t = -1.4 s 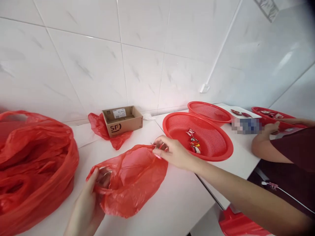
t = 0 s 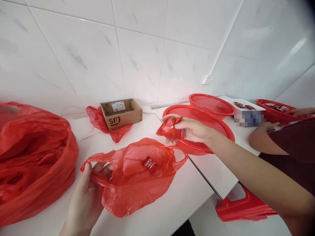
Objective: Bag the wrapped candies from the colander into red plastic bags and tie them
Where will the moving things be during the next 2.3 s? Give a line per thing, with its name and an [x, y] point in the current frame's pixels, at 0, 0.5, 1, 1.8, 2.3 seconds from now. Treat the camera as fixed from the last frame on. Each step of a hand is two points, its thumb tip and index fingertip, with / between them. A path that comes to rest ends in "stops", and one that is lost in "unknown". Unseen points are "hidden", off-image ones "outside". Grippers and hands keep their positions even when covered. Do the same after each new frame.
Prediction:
bunch of red and gold wrapped candies: [169, 128] [135, 172] stops
red and white wrapped candy: hidden hidden [192, 127] [180, 133] [177, 131]
left hand: [93, 160]/[107, 161] [88, 161]/[107, 151] [95, 161]/[109, 162] [95, 162]/[110, 161] unknown
right hand: [173, 128]/[161, 121] [165, 126]/[156, 120] [194, 138]/[190, 134] [186, 121]/[185, 122] [177, 139]/[178, 133]

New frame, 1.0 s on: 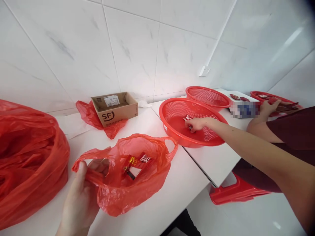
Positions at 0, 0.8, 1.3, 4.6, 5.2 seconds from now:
red plastic bag: [134, 174] [134, 174] hidden [135, 172] [128, 189]
red plastic colander: [208, 98] [208, 98] [208, 98] [232, 86] [78, 109]
red and white wrapped candy: [188, 121] [177, 126] [173, 124] [119, 171] [119, 171]
right hand: [190, 132]/[187, 127] [183, 115]/[182, 115] [174, 132]/[174, 127] [213, 95]/[214, 95] [132, 144]/[117, 146]

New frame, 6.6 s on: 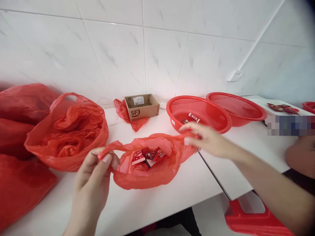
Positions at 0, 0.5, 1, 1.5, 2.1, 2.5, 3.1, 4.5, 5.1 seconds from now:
red plastic bag: [149, 163] [152, 147] [115, 147] [110, 170] [107, 149] [131, 147] [117, 140] [157, 156] hidden
left hand: [109, 152]/[108, 153] [71, 83]/[70, 89] [19, 65]/[30, 81] [130, 113]/[138, 104] [119, 108]/[126, 124] [105, 120]/[122, 114] [108, 117]/[117, 116] [139, 154]/[146, 150] unknown
right hand: [185, 137]/[181, 131] [201, 65]/[196, 63] [171, 61]/[168, 52] [84, 77]/[84, 75] [129, 107]/[127, 106] [122, 112]/[114, 108] [123, 109]/[121, 118] [146, 96]/[144, 113] [156, 95]/[155, 100]

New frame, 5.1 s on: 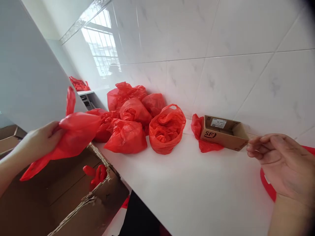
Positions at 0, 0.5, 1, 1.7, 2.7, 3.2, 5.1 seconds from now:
red plastic bag: hidden hidden hidden hidden [219, 152] [240, 163] [215, 167]
right hand: [269, 139]/[262, 142] [238, 144]/[236, 146] [236, 139]/[232, 143] [257, 143]/[247, 150] [299, 142]/[300, 151] [260, 138]/[249, 142] unknown

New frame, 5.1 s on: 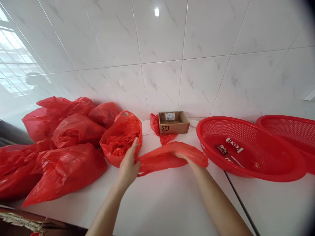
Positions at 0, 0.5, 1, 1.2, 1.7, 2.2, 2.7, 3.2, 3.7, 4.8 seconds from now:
red plastic bag: [170, 157] [170, 161] [160, 163] [158, 163] [166, 162] [161, 170] [163, 172] [184, 185] stops
left hand: [138, 164]/[138, 139] [149, 160]/[139, 149] [141, 164]/[143, 163] [138, 169]/[140, 167] [150, 176]/[147, 176] [141, 171]/[140, 162] [143, 169]/[140, 155] [155, 176]/[154, 161] [156, 178]/[157, 164] [156, 179]/[155, 163]

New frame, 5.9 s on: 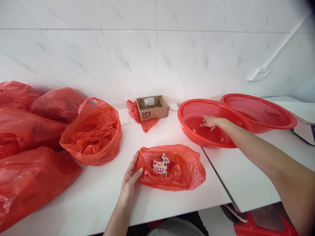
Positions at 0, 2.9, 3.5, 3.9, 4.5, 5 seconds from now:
red candy packet with white ends: [209, 125] [159, 173] stops
small orange wrapped candy: [222, 139] hidden [205, 142] [198, 137] [161, 159] [163, 164]
left hand: [142, 166]/[139, 152] [144, 167]/[141, 153] [145, 167]/[141, 153] [144, 168]/[140, 153] [144, 170]/[140, 154] [135, 173]/[134, 163]

